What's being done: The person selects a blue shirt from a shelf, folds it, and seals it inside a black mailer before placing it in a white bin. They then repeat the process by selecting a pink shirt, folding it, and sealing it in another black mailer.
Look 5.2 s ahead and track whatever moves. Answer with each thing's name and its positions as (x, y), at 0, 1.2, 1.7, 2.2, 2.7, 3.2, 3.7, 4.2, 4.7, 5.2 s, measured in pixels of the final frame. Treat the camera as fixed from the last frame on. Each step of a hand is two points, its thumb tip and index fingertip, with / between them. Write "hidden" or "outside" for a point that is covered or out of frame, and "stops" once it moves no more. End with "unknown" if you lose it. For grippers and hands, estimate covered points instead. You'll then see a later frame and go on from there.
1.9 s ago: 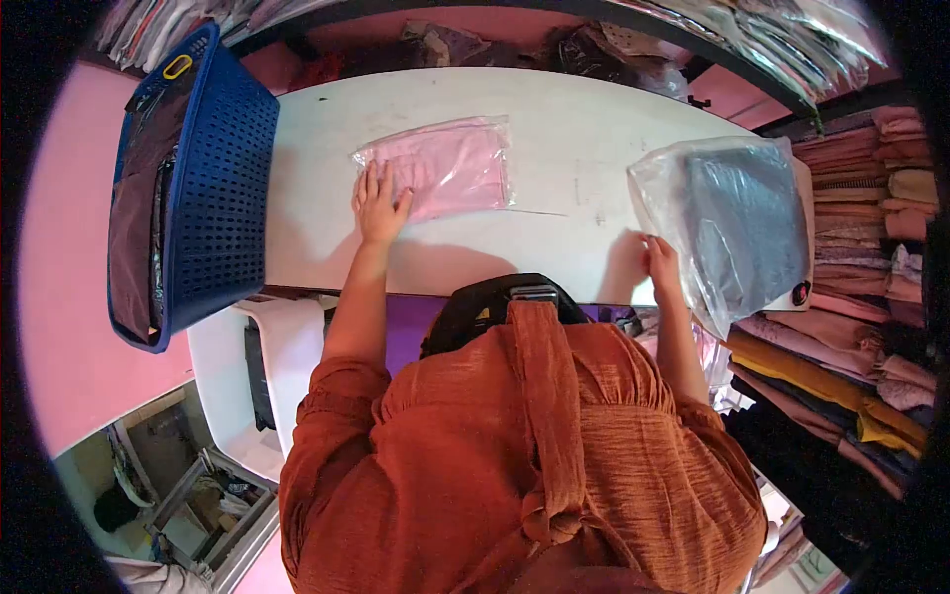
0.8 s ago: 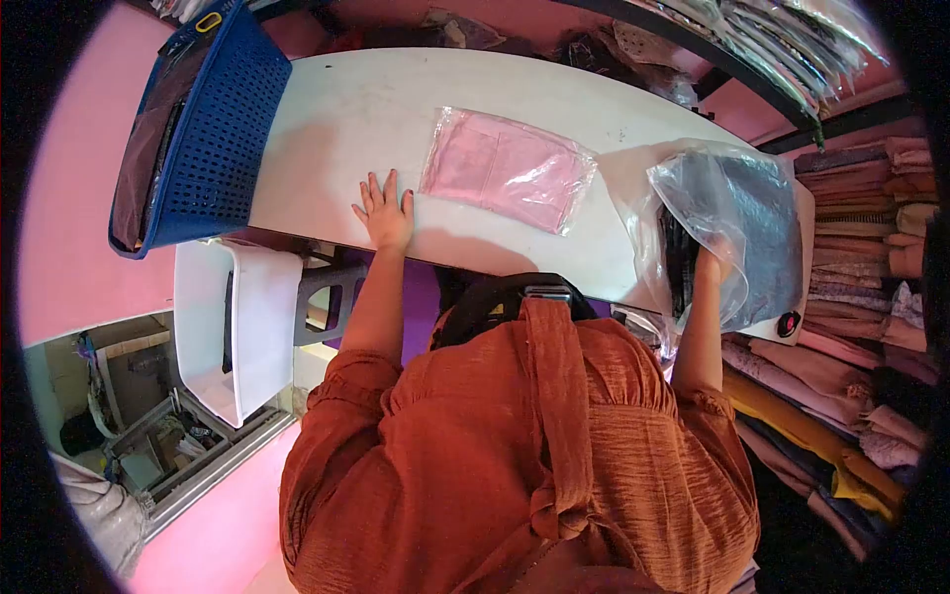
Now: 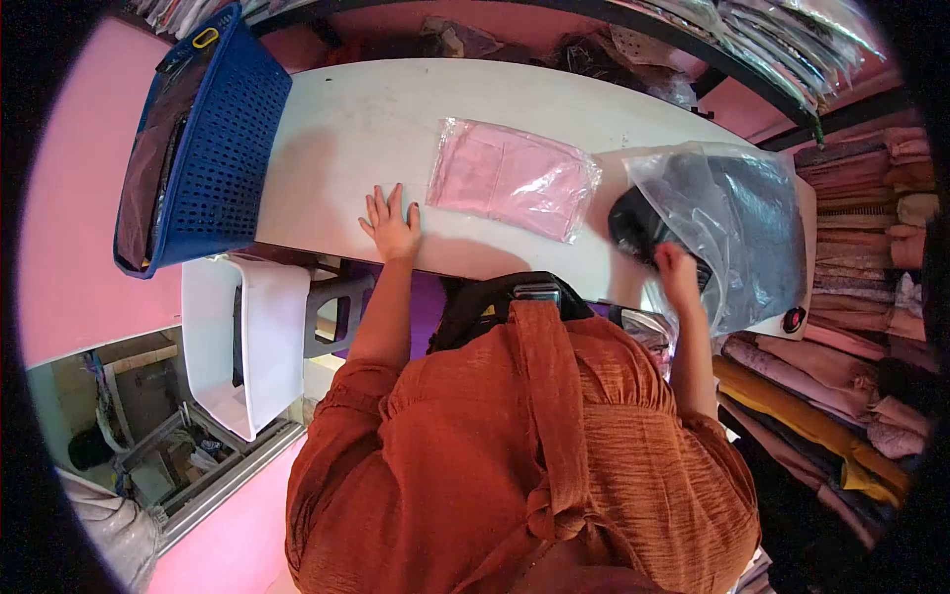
pink shirt in clear plastic bag: (512, 180) (512, 180) (478, 165) (527, 141) (514, 138) (514, 138) (514, 138) (500, 149) (507, 161) (481, 153)
black plastic mailer: (650, 232) (375, 186) (371, 168) (351, 157) (358, 154) (354, 152) stops
right hand: (659, 252)/(659, 251) (341, 240)/(350, 240) (450, 139)/(453, 130) (506, 161)/(524, 132) (412, 203)/(412, 169) (421, 163)/(427, 136) (463, 125)/(469, 102) (526, 161)/(539, 134) (547, 168)/(564, 152) (512, 198)/(516, 172)

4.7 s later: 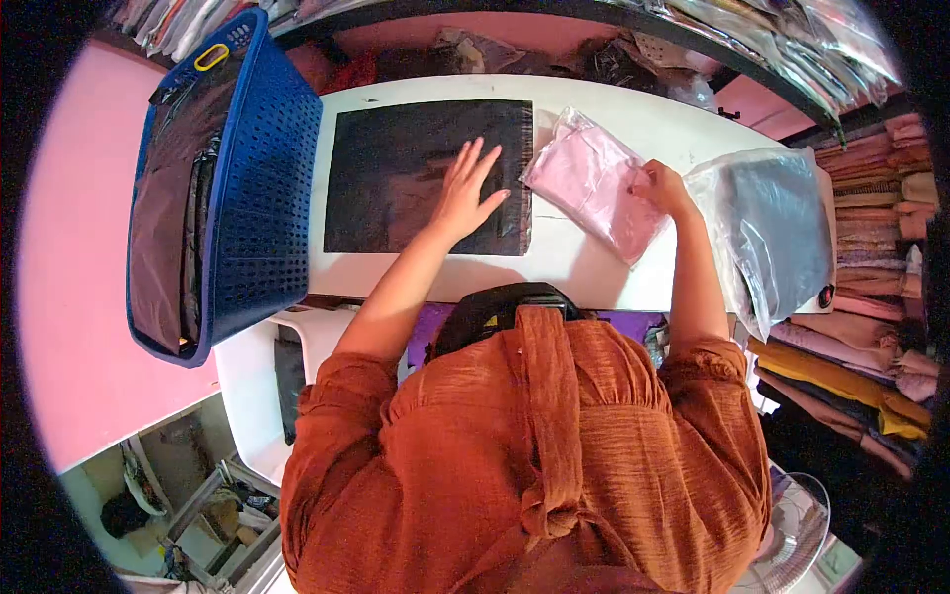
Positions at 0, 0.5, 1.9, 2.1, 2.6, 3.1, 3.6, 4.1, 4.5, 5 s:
pink shirt in clear plastic bag: (597, 186) (606, 188) (579, 170) (578, 170) (579, 174) (585, 178) (591, 180) (591, 179) (593, 179) (605, 174)
left hand: (503, 192)/(496, 147) (552, 166)/(552, 105) (511, 253)/(521, 240) (509, 237)/(512, 219) (522, 243)/(525, 216) (518, 272)/(524, 266) (532, 237)/(540, 220) (539, 277)/(562, 245) (515, 267)/(565, 243) (534, 263)/(588, 246)
right hand: (632, 190)/(642, 172) (630, 229)/(628, 203) (648, 250)/(645, 240) (644, 240)/(647, 237) (644, 239)/(644, 216) (651, 266)/(650, 259) (657, 253)/(664, 239) (656, 248)/(672, 239) (666, 244)/(666, 247) (639, 244)/(670, 233)

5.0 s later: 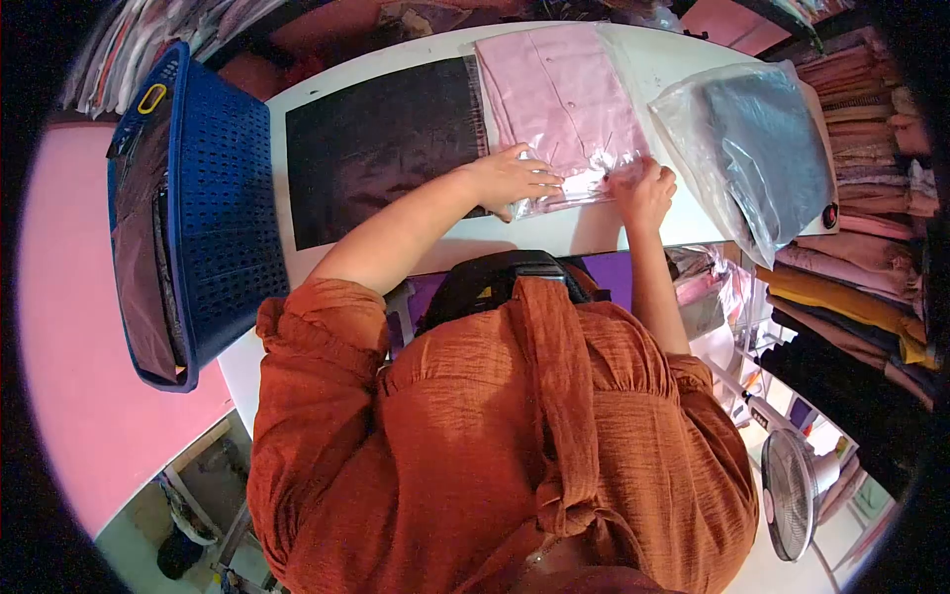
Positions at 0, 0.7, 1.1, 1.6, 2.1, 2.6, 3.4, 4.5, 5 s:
pink shirt in clear plastic bag: (561, 111) (555, 87) (563, 99) (580, 111) (585, 115) (602, 141) (515, 192) (480, 170) (488, 175)
black plastic mailer: (386, 148) (386, 148) (386, 149) (383, 159) (380, 162) (370, 168) (360, 157) (390, 130) (397, 117)
left hand: (503, 219)/(558, 190) (579, 162)/(559, 166) (480, 161)/(448, 128) (437, 218)/(440, 180) (425, 199)/(438, 170) (401, 187)/(414, 151) (379, 200)/(382, 150) (406, 162)/(452, 117) (438, 170)/(480, 143)
right hand: (615, 179)/(647, 163) (576, 183)/(588, 164) (597, 161)/(611, 144) (641, 168)/(634, 139) (649, 167)/(636, 152) (720, 213)/(687, 182) (607, 207)/(587, 190) (558, 193)/(513, 181) (519, 176)/(491, 149)

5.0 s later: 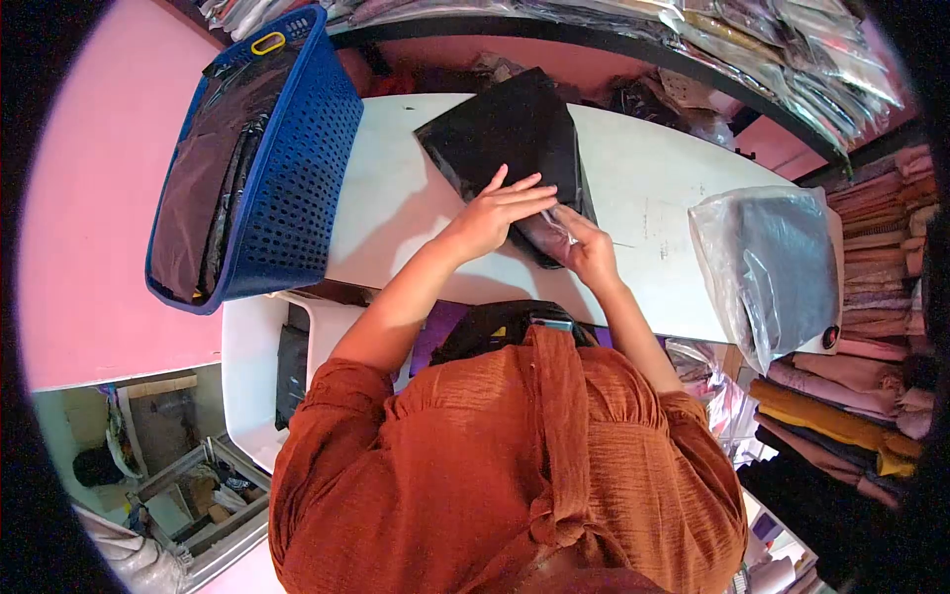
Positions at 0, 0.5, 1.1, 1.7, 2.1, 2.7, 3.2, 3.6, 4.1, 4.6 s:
pink shirt in clear plastic bag: (546, 230) (550, 237) (547, 221) (547, 225) (537, 242) (530, 237) (524, 242) (525, 236) (516, 233) (530, 237)
black plastic mailer: (509, 153) (537, 168) (536, 166) (535, 170) (535, 173) (535, 172) (527, 173) stops
left hand: (511, 211)/(552, 199) (509, 235)/(465, 188) (511, 229)/(495, 197) (492, 242)/(489, 208) (496, 245)/(485, 211) (496, 246)/(487, 207) (474, 248)/(479, 215) (484, 263)/(488, 255) (475, 239)/(471, 228) (483, 260)/(486, 253)
right hand: (571, 239)/(555, 209) (563, 238)/(561, 216) (559, 220)/(553, 204) (552, 236)/(549, 219) (587, 225)/(589, 217) (546, 223)/(551, 187) (552, 238)/(561, 227) (558, 233)/(567, 222) (561, 241)/(562, 230) (579, 247)/(576, 220)

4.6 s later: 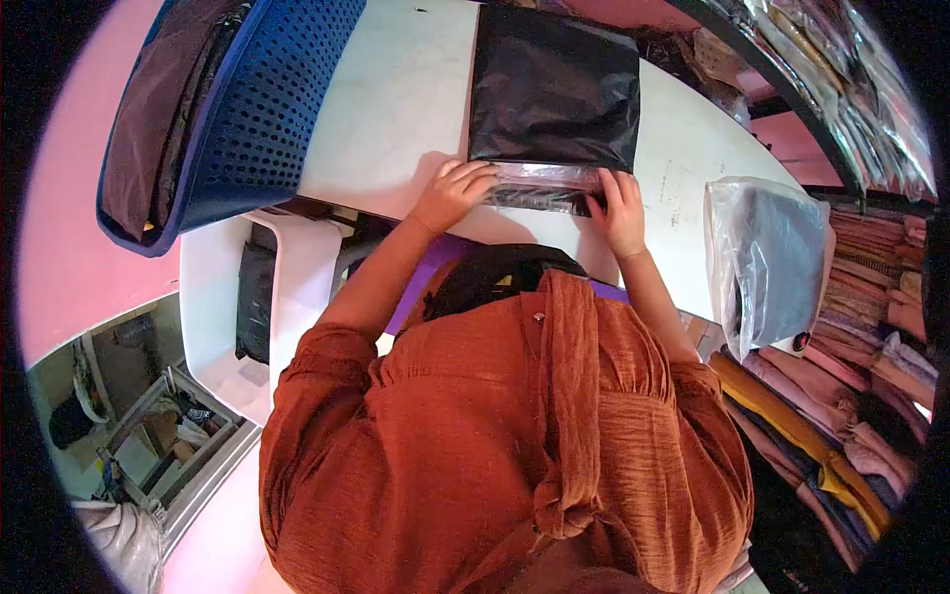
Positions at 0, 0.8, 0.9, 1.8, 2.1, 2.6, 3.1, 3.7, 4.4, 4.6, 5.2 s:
pink shirt in clear plastic bag: (546, 175) (552, 172) (553, 169) (511, 169) (542, 172) (564, 170) (585, 168) (582, 172) hidden hidden hidden
left hand: (488, 191)/(492, 184) (492, 157)/(499, 138) (497, 157)/(505, 134) (478, 170)/(501, 142) (486, 184)/(506, 164) (480, 179)/(510, 163) (544, 182)/(562, 168) (542, 176)/(559, 162) (527, 189)/(544, 172) (529, 213)/(546, 175) (524, 216)/(547, 185)
right hand: (595, 196)/(601, 168) (547, 215)/(535, 190) (537, 212)/(524, 183) (505, 173)/(517, 140) (539, 193)/(543, 166) (599, 214)/(598, 186) (597, 210)/(596, 182) (606, 195)/(614, 171) (585, 205)/(593, 184) (635, 222)/(632, 194) (618, 218)/(606, 193)

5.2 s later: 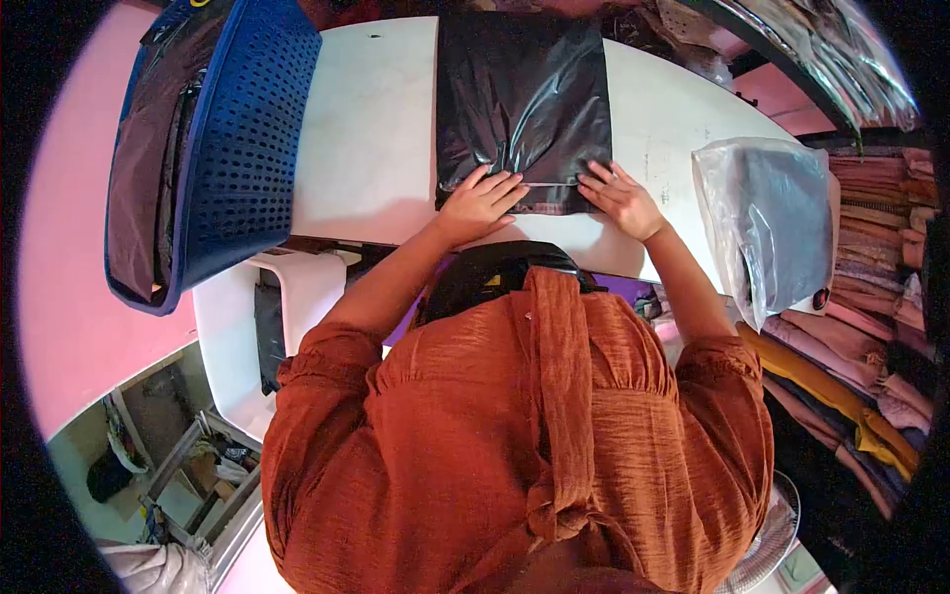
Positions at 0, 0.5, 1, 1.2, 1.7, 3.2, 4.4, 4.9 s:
black plastic mailer: (524, 111) (531, 114) (531, 107) (532, 107) (533, 108) (537, 94) (535, 145) (526, 146)
left hand: (507, 221)/(523, 186) (488, 232)/(492, 190) (475, 175)/(471, 165) (475, 173)/(468, 169) (479, 172)/(471, 168) (518, 172)/(513, 160) (461, 165)/(453, 145) (463, 168)/(453, 145)
right hand: (603, 205)/(585, 182) (607, 212)/(595, 194) (609, 177)/(612, 169) (620, 171)/(624, 152) (546, 198)/(546, 174) (618, 176)/(610, 154) (587, 172)/(604, 142) (594, 168)/(610, 139)

